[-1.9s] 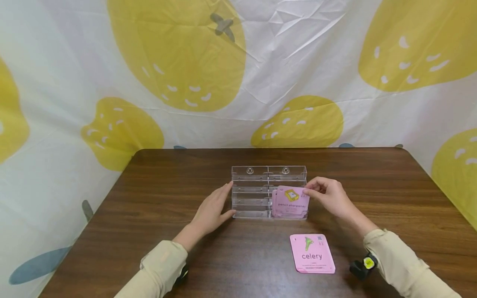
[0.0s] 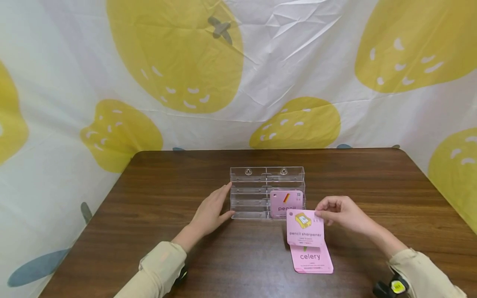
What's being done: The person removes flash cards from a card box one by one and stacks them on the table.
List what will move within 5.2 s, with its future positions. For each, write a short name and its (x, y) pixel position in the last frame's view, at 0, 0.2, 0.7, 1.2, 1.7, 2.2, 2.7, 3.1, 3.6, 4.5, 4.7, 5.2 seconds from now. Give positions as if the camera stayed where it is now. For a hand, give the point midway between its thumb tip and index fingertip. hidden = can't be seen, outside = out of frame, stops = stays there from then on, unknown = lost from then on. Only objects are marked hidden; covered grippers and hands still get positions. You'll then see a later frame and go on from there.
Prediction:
pink pencil sharpener flash card: (306, 228) (306, 230) (307, 242) (310, 246) (310, 249) stops
right hand: (314, 211) (314, 213) (314, 222) (316, 225) (317, 228) (314, 229) (316, 228) (320, 221) (314, 206) (304, 195) (302, 194) (300, 192)

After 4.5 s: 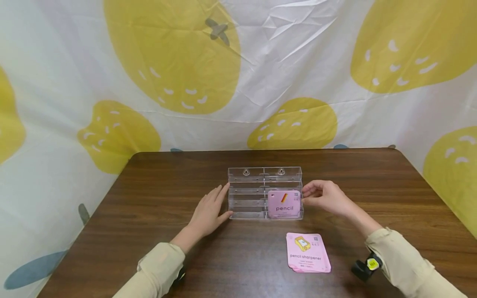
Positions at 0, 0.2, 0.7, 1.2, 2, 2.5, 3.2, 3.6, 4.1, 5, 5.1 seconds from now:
pink pencil flash card: (284, 204) (284, 204) (284, 204) (284, 204) (284, 204) (286, 203) (288, 199) (287, 194) (287, 200) (301, 232) (303, 234)
right hand: (301, 195) (300, 194) (297, 192) (294, 193) (294, 192) (295, 189) (298, 184) (298, 181) (299, 185) (309, 212) (310, 214)

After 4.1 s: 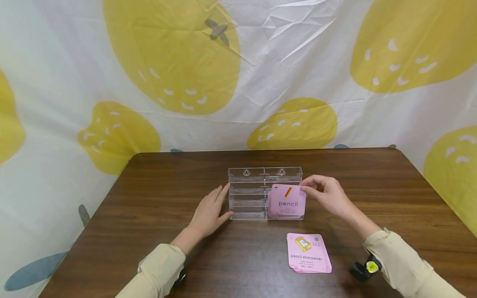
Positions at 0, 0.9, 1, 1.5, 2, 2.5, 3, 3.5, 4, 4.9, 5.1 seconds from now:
pink pencil flash card: (288, 200) (302, 233) (303, 234) (307, 244) (308, 249) stops
right hand: (299, 186) (310, 212) (311, 214) (315, 223) (315, 227) (313, 229) (312, 230) (314, 229) (315, 218) (306, 201) (304, 199)

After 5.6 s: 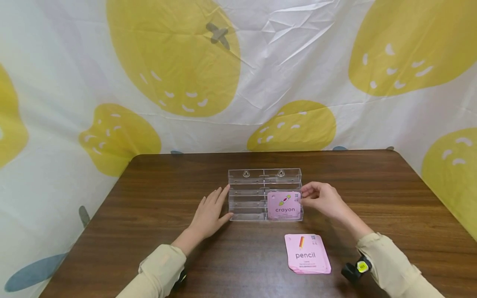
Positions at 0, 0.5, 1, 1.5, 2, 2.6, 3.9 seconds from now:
pink crayon flash card: (284, 205) (284, 205) (283, 206) (284, 205) (284, 204) (286, 200) (297, 214)
right hand: (299, 194) (295, 193) (294, 194) (294, 194) (295, 192) (296, 188) (308, 201)

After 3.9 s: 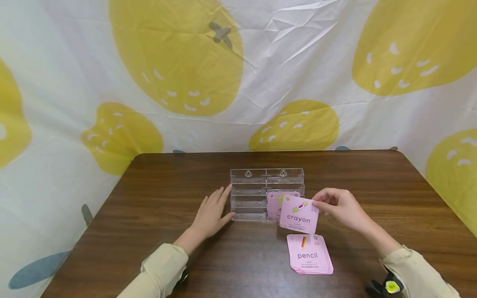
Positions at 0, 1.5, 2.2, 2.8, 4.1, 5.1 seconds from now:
pink crayon flash card: (299, 214) (304, 242) (305, 249) (307, 250) stops
right hand: (311, 201) (312, 222) (310, 228) (312, 230) (313, 220) (299, 194)

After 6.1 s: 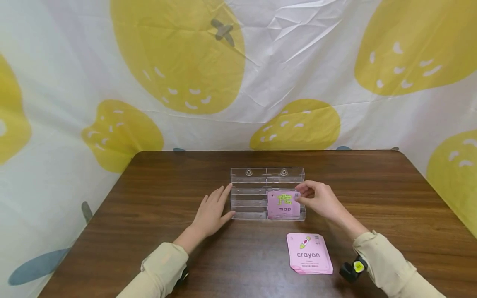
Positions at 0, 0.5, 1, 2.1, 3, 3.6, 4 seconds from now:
pink map flash card: (284, 204) (284, 205) (285, 206) (285, 205) (287, 201) (292, 201) (294, 204)
right hand: (295, 192) (295, 194) (295, 195) (295, 192) (297, 188) (303, 188) (306, 191)

